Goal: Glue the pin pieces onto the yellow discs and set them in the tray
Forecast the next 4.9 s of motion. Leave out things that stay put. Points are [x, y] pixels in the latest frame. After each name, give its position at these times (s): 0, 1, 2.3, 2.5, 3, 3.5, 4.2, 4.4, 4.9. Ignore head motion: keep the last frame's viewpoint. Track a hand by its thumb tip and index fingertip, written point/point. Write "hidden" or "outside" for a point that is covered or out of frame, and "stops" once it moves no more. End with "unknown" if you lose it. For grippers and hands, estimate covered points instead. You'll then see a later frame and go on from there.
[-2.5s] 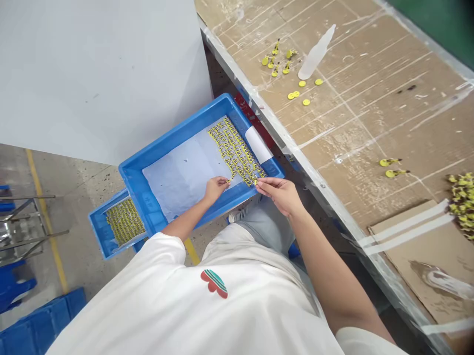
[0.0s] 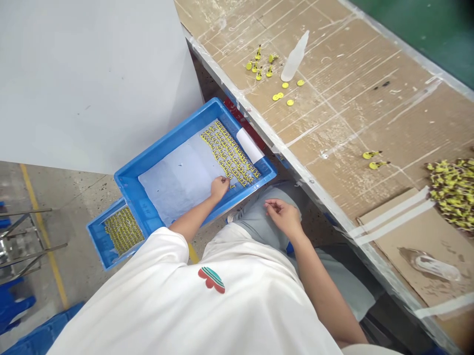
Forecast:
yellow disc with pin: [374, 166] [374, 166] [376, 161] [372, 163] [249, 195] [232, 187] [232, 185] [234, 185] hidden
left hand: [231, 179]/[228, 179] [232, 186]/[230, 184] [227, 181]/[222, 178] [238, 182]/[233, 177] [252, 199]/[249, 193] [234, 190]/[231, 187] [237, 187]/[232, 184] [236, 187]/[231, 184] [235, 183]/[232, 180]
right hand: [267, 206]/[265, 204] [265, 207]/[263, 205] [381, 160]/[386, 157] [386, 160]/[390, 160] [253, 192]/[255, 188] [255, 191]/[254, 188] [257, 195]/[254, 193] [293, 193]/[294, 187] [375, 152]/[381, 146]

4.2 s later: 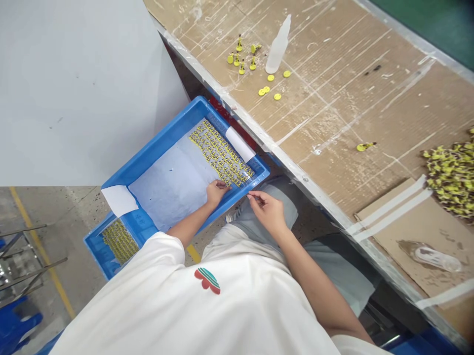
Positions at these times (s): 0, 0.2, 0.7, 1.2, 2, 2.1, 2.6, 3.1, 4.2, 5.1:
yellow disc with pin: [362, 147] [362, 147] [360, 147] [244, 187] [228, 189] [229, 189] [228, 187] [226, 186] hidden hidden
left hand: [232, 188]/[225, 185] [230, 188]/[224, 185] [228, 185]/[225, 182] [246, 196]/[244, 188] [230, 189]/[228, 190] [231, 189]/[228, 190] [228, 185]/[227, 186] [226, 183]/[225, 183] unknown
right hand: [250, 197]/[248, 195] [286, 195]/[288, 188] [369, 144]/[374, 137] [244, 184]/[245, 182] [244, 189]/[242, 183] [244, 189]/[242, 184] [243, 190]/[242, 184] [243, 195]/[242, 185] outside unknown

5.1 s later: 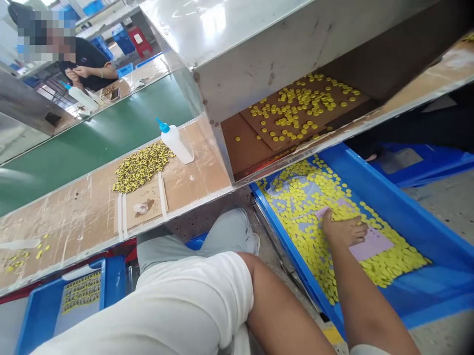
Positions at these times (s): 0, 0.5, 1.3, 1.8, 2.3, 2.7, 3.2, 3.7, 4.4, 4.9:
pink paper slip: [358, 241] [367, 236] [369, 227] [370, 229] [359, 229] stops
handful of yellow discs: hidden hidden hidden [333, 221] [348, 235] [357, 243] [353, 222] [242, 143] [239, 134] [239, 134]

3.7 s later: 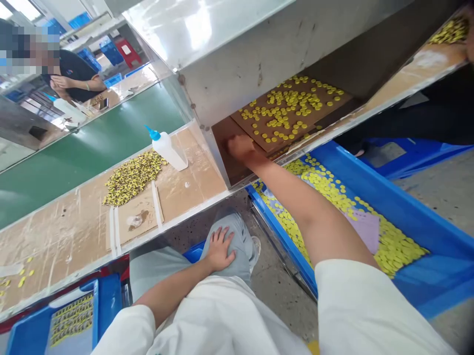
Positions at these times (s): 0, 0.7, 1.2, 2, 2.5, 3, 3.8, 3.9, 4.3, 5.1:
right hand: [221, 141]/[226, 146] [250, 126]/[249, 115] [303, 252]/[313, 235] [291, 236]/[292, 231] [302, 249]/[301, 238] [298, 248]/[306, 232] [295, 241]/[297, 230] [294, 243]/[294, 229] [288, 236]/[292, 232] [293, 235]/[298, 237]

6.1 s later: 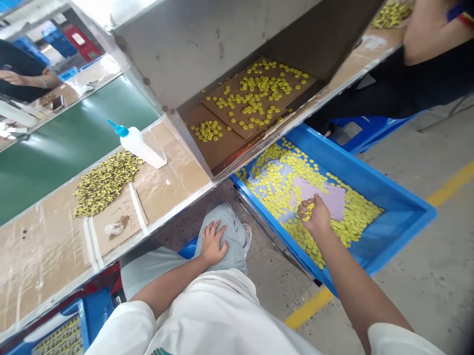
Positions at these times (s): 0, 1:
handful of yellow discs: [307, 210] [209, 136]
right hand: [318, 186]/[311, 202] [200, 134]/[202, 123]

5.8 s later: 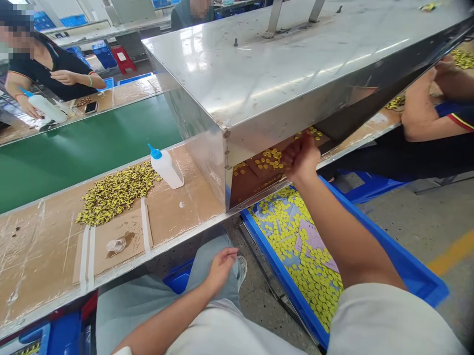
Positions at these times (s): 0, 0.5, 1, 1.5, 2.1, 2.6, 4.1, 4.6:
handful of yellow discs: [294, 158] [241, 241] [227, 275] [230, 280] [232, 282] [230, 274] [39, 352] [71, 350]
left hand: [234, 256]/[240, 251] [240, 225]/[239, 234] [233, 273]/[238, 263] [238, 276]/[241, 269] [239, 279]/[242, 271] [238, 268]/[241, 263] [24, 351]/[58, 339] [64, 349]/[77, 351]
right hand: [307, 127]/[299, 155] [257, 207]/[249, 207] [276, 154]/[286, 153] [263, 149]/[273, 141] [266, 147]/[269, 143] unknown

